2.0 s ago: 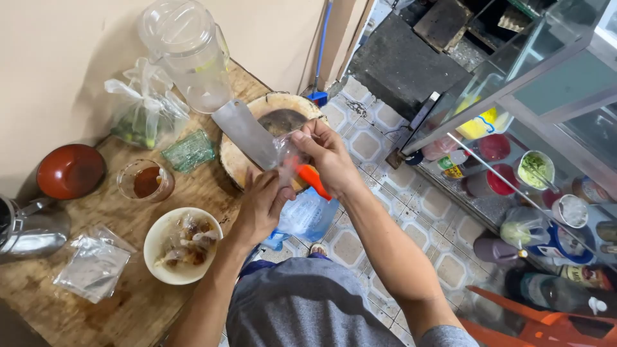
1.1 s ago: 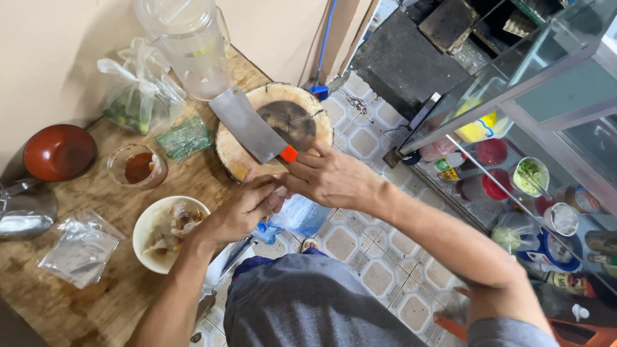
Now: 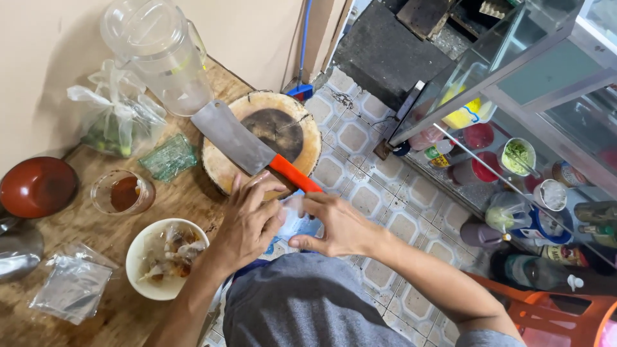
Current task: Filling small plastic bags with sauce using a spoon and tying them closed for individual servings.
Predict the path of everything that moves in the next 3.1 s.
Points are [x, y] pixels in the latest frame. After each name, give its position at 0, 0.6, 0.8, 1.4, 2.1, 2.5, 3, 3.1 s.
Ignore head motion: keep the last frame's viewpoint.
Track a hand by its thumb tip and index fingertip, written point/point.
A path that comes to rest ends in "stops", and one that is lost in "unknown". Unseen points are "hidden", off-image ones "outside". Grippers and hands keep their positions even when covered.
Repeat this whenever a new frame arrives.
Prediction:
small clear plastic sauce bag: [291, 202] [293, 199] [293, 215] [311, 230] [287, 238] [300, 208] [312, 208] [314, 209]
left hand: [287, 214]/[274, 221] [291, 224]/[288, 229] [274, 217]/[267, 217] [292, 220]/[286, 220] [274, 231]/[282, 236] [300, 217]/[303, 210] [314, 215]/[309, 212] [315, 216]/[310, 213]
right hand: [287, 243]/[295, 222] [300, 185]/[277, 179] [308, 223]/[314, 221] [332, 248]/[338, 252] [299, 249]/[300, 249] [313, 195]/[309, 183] [324, 206]/[322, 207] [326, 207]/[322, 208]

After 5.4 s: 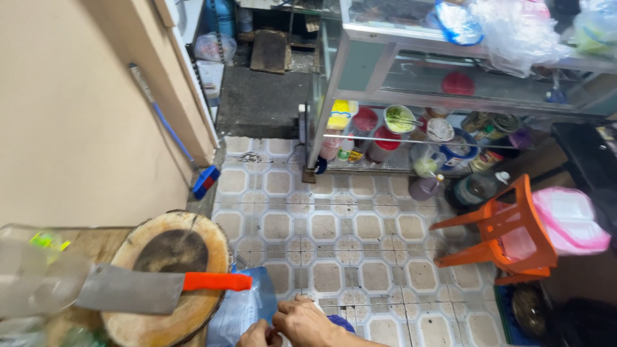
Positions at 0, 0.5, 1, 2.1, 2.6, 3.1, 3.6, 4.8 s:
small clear plastic sauce bag: hidden hidden [284, 305] [264, 301] [263, 314] [254, 318] [241, 326] outside
right hand: [277, 330]/[282, 327] [287, 306]/[293, 316] [290, 302]/[284, 301] [264, 298]/[266, 298] [262, 310]/[263, 308] [255, 332]/[249, 321] [244, 337]/[246, 341] outside

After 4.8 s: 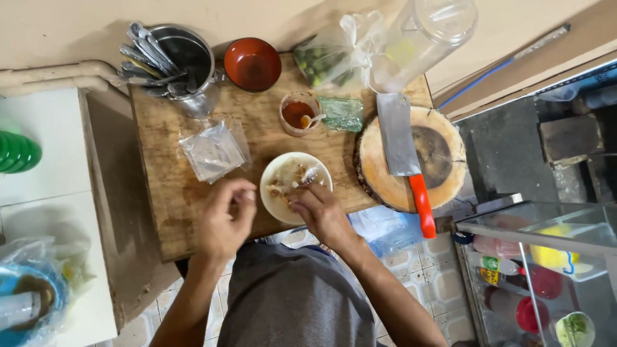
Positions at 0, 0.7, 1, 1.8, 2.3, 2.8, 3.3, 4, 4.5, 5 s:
small clear plastic sauce bag: hidden hidden [206, 143] [283, 112] [276, 145] [292, 156] [281, 150] [282, 145] [285, 136] [270, 138]
left hand: [252, 191]/[255, 189] [193, 138]/[166, 134] [181, 139]/[175, 134] [242, 120]/[246, 109] [285, 162]/[278, 158] [279, 147]/[286, 152] [269, 151]/[266, 138] [269, 150]/[267, 128] [277, 143]/[283, 124] [261, 132]/[264, 123]
right hand: [289, 203]/[289, 200] [257, 148]/[256, 141] [225, 137]/[219, 106] [311, 89]/[313, 98] [282, 164]/[287, 161] [306, 151]/[308, 145] [288, 152]/[293, 148] [296, 148]/[301, 121] [285, 147]/[291, 136] [274, 150]/[274, 141]

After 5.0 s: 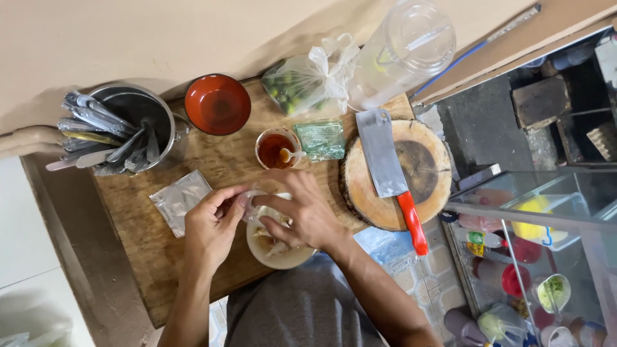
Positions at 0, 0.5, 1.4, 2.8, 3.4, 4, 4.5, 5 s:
small clear plastic sauce bag: [254, 202] [240, 198] [246, 180] [250, 170] [250, 168] [248, 173] [243, 176] [249, 173]
small white plastic spoon: [291, 155] [291, 155] [277, 139] [290, 153] [267, 166] [279, 151] [271, 159] [290, 152]
left hand: [243, 198]/[245, 187] [238, 190]/[241, 176] [236, 168]/[237, 157] [236, 160]/[239, 150] [235, 155]/[239, 144] [234, 162]/[238, 150] [230, 165]/[234, 153] [237, 162]/[238, 149]
right hand: [261, 220]/[259, 207] [244, 204]/[243, 203] [278, 146]/[280, 146] [307, 151]/[306, 148] [279, 173]/[276, 172] [294, 160]/[292, 161] [273, 155]/[272, 154] [304, 149]/[303, 148]

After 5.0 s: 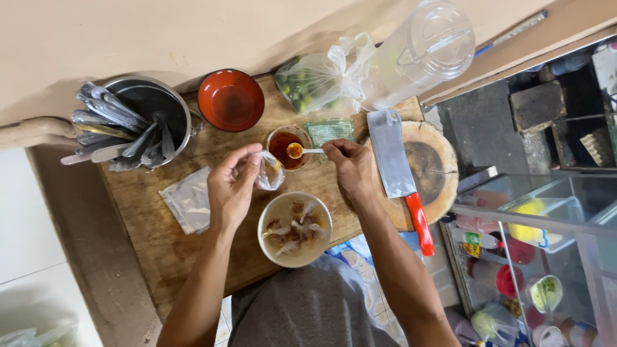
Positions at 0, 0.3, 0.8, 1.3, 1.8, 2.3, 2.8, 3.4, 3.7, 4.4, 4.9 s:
small clear plastic sauce bag: [269, 171] [268, 172] [264, 173] [267, 178] [332, 213] [436, 280] outside outside outside outside outside
small white plastic spoon: [305, 150] [303, 152] [276, 172] [303, 150] [293, 155] stops
left hand: [258, 159]/[259, 146] [256, 160]/[259, 149] [247, 157]/[251, 146] [251, 162]/[257, 152] [325, 187]/[331, 188] [459, 256]/[469, 261] outside outside outside outside/[546, 345] outside
right hand: [324, 147]/[322, 146] [326, 152]/[321, 152] [290, 193]/[286, 190] [322, 160]/[319, 161] [336, 216]/[336, 197] [416, 301]/[424, 272] outside outside outside outside outside

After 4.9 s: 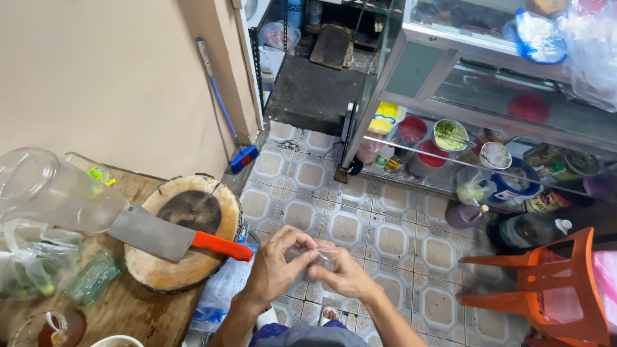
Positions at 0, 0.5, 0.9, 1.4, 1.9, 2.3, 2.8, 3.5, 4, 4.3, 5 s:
small clear plastic sauce bag: [324, 258] [320, 265] [298, 242] [308, 216] [322, 210] [327, 215] [312, 239] [308, 245] [300, 272] [303, 265] [313, 277]
left hand: [315, 255]/[312, 250] [312, 258]/[329, 262] [298, 236]/[309, 210] [299, 208]/[314, 222] [322, 224]/[334, 230] [319, 227]/[333, 250] [306, 247]/[316, 266] [292, 252]/[287, 275] [291, 268]/[290, 282] [294, 277]/[303, 285] [307, 275]/[303, 284]
right hand: [312, 268]/[299, 246] [303, 277]/[309, 285] [296, 253]/[295, 254] [286, 194]/[291, 201] [314, 176]/[317, 179] [327, 174]/[328, 181] [317, 205]/[315, 193] [318, 239]/[318, 216] [317, 292]/[313, 280] [311, 259]/[299, 248] [319, 290]/[318, 273]

